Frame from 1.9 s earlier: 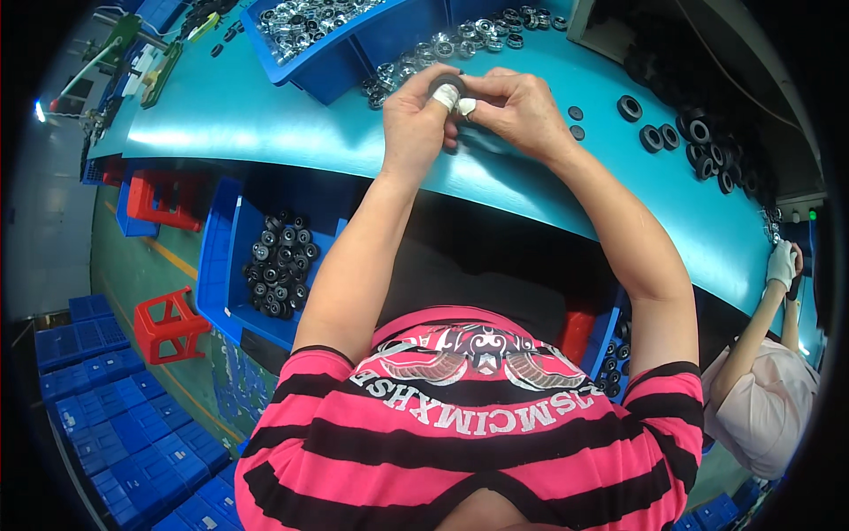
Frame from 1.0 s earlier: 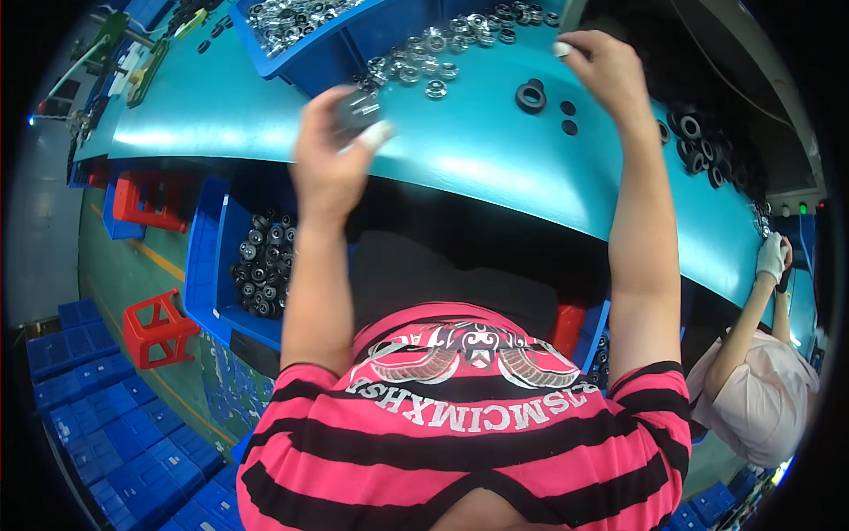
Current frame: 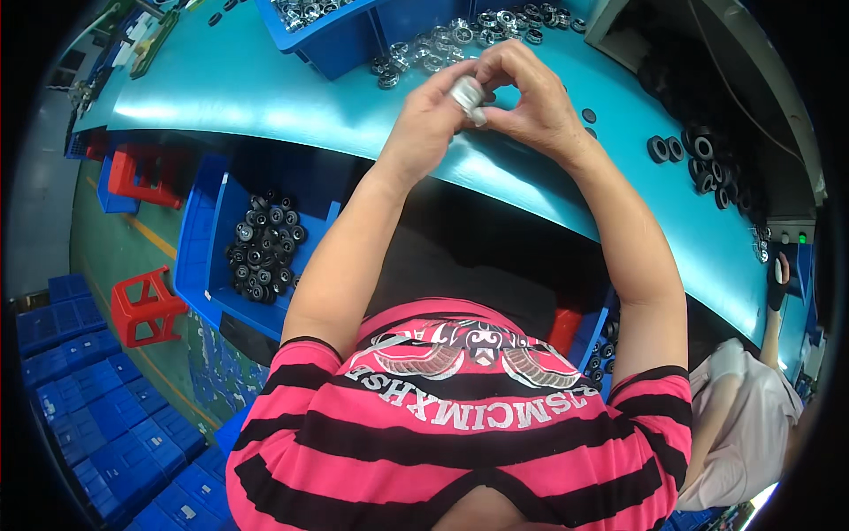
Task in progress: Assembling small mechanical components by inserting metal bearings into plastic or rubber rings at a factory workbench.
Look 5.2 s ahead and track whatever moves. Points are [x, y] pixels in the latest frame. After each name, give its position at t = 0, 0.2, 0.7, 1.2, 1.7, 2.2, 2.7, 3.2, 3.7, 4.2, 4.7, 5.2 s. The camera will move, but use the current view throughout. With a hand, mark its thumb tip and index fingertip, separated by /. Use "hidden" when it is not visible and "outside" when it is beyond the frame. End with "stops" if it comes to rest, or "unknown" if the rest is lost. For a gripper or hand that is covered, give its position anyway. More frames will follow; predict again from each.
black rubber ring: [470, 90] [451, 80] [437, 79] [448, 77] [459, 81] [460, 79] [462, 84] [454, 87] [459, 84] stops
shiny metal bearing: hidden hidden [480, 86] [488, 77] [494, 77] [471, 78] [471, 84] [456, 89] [458, 84] stops
left hand: [469, 86]/[484, 69] [435, 69]/[467, 65] [402, 62]/[462, 64] [415, 67]/[462, 59] [434, 72]/[470, 59] [443, 81]/[466, 61] [464, 84]/[473, 61] [460, 88]/[470, 73] [462, 83]/[473, 73] [469, 80]/[478, 69] [472, 78]/[478, 67] [477, 86]/[474, 60]
right hand: [480, 112]/[484, 76] [483, 93]/[479, 51] [487, 97]/[470, 76] [487, 95]/[482, 66] [487, 91]/[493, 64] [485, 93]/[479, 65] [484, 99]/[473, 75] [475, 106]/[460, 81] [472, 101]/[470, 82] [476, 99]/[473, 76] [481, 98]/[473, 76] [491, 91]/[477, 72]

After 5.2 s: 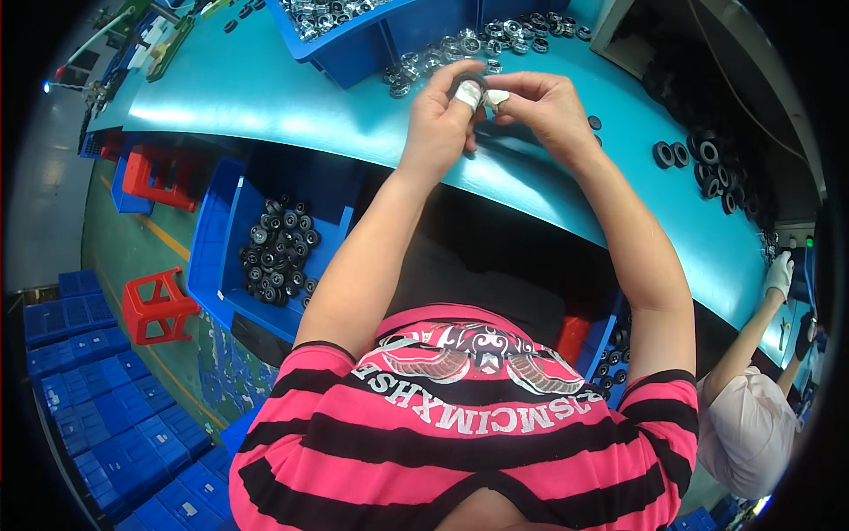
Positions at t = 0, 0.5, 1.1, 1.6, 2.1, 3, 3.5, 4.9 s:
black rubber ring: [468, 89] [487, 94] [493, 95] [485, 92] [491, 96] [355, 155] hidden hidden
black rubber ring: [568, 111] [568, 111] [568, 111] [568, 111] [568, 111] [568, 111] [528, 97] [476, 99]
shiny metal bearing: [470, 89] [488, 95] [495, 95] [485, 92] [493, 96] [357, 152] hidden hidden
left hand: [483, 95]/[480, 69] [496, 116]/[493, 73] [495, 111]/[499, 76] [500, 113]/[493, 71] [504, 117]/[503, 81] [381, 160]/[365, 133] [343, 186]/[332, 155] [441, 88]/[468, 82]
right hand: [496, 100]/[483, 81] [494, 96]/[487, 88] [496, 96]/[489, 91] [503, 96]/[490, 84] [501, 96]/[495, 91] [603, 66]/[603, 57] [532, 115]/[527, 80] [514, 97]/[512, 75]

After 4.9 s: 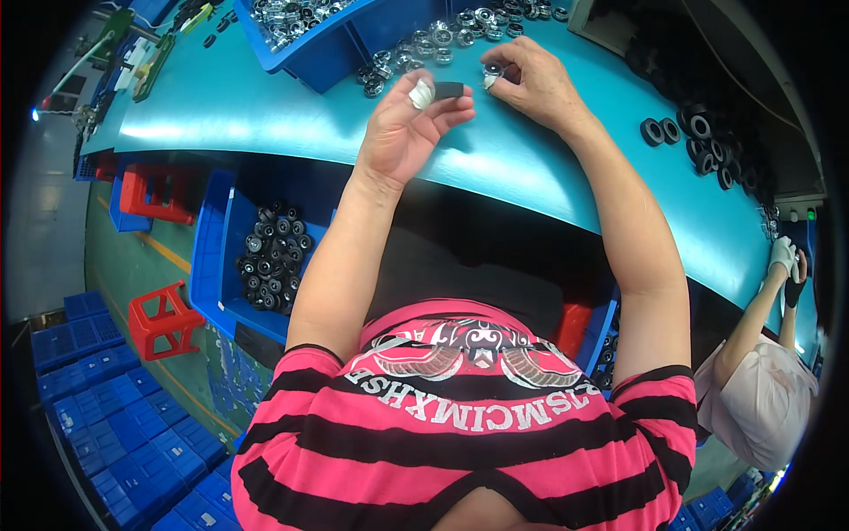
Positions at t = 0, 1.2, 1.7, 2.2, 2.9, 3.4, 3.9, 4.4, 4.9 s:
black rubber ring: [448, 90] [435, 85] [437, 85] [443, 85] [435, 89] [439, 84] [446, 81] [418, 83] hidden
shiny metal bearing: [492, 72] [461, 82] [459, 83] [452, 86] [438, 91] [439, 87] [445, 82] [419, 84] hidden
left hand: [414, 82]/[441, 74] [398, 73]/[428, 77] [410, 80]/[438, 65] [450, 85]/[455, 67] [443, 86]/[446, 75] [443, 85]/[453, 70] [459, 96]/[449, 55] [457, 97]/[420, 65] [248, 225]/[224, 214]
right hand: [492, 84]/[489, 63] [469, 95]/[456, 67] [469, 99]/[454, 71] [460, 99]/[449, 65] [455, 116]/[443, 95] [459, 103]/[449, 79] [468, 93]/[454, 75] [556, 48]/[541, 29] [648, 140]/[654, 108]

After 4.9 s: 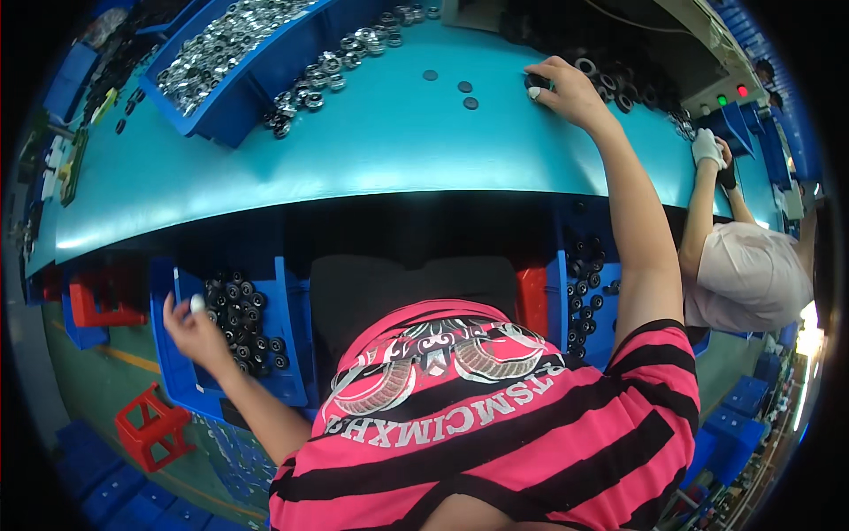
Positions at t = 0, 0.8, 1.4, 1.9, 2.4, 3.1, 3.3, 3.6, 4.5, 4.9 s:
black rubber ring: [536, 82] [293, 118] [291, 120] [293, 119] [304, 118] [301, 123] [301, 124] [302, 124] [288, 116] [288, 128]
shiny metal bearing: hidden hidden [360, 53] [321, 85] [334, 74] [332, 90] [334, 91] [335, 95] [308, 109] [296, 126]
left hand: [198, 297]/[174, 293] [268, 109]/[307, 85] [287, 134]/[295, 85] [305, 137]/[296, 86] [334, 127]/[304, 102] [331, 134]/[303, 104] [330, 134]/[304, 104] [330, 134]/[304, 105] [307, 118]/[306, 89] [297, 120]/[298, 102]
right hand: [533, 95]/[529, 65] [345, 67]/[332, 47] [360, 66]/[346, 53] [328, 99]/[311, 75] [343, 87]/[325, 66] [349, 100]/[324, 85] [351, 103]/[325, 88] [352, 106]/[325, 92] [321, 118]/[297, 101] [320, 124]/[300, 98]

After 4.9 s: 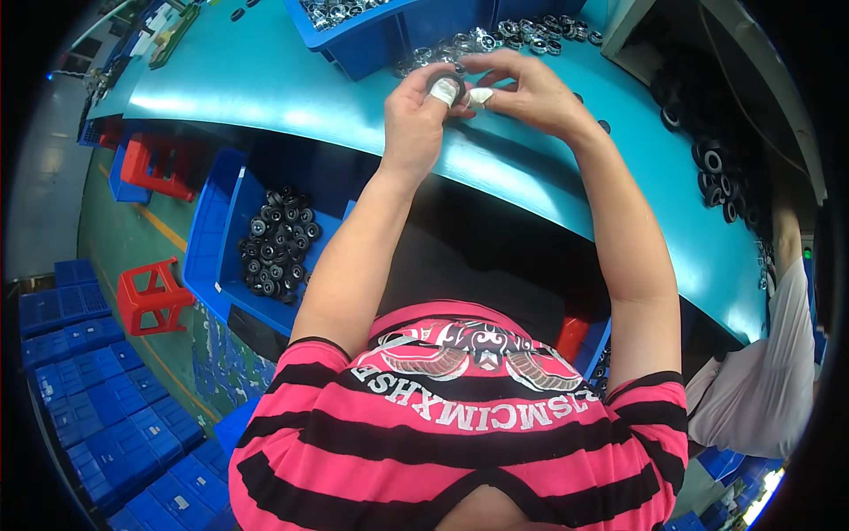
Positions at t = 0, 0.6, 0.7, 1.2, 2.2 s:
black rubber ring: [446, 88] [450, 79] [447, 80] [443, 77] [460, 74]
shiny metal bearing: [447, 89] [450, 82] [447, 82] [443, 78] [463, 76]
left hand: [451, 84]/[458, 68] [453, 77]/[461, 63] [452, 76]/[459, 64] [447, 76]/[453, 60] [474, 94]/[462, 53]
right hand: [471, 100]/[461, 66] [459, 93]/[457, 72] [455, 94]/[456, 73] [455, 94]/[450, 73] [468, 81]/[465, 71]

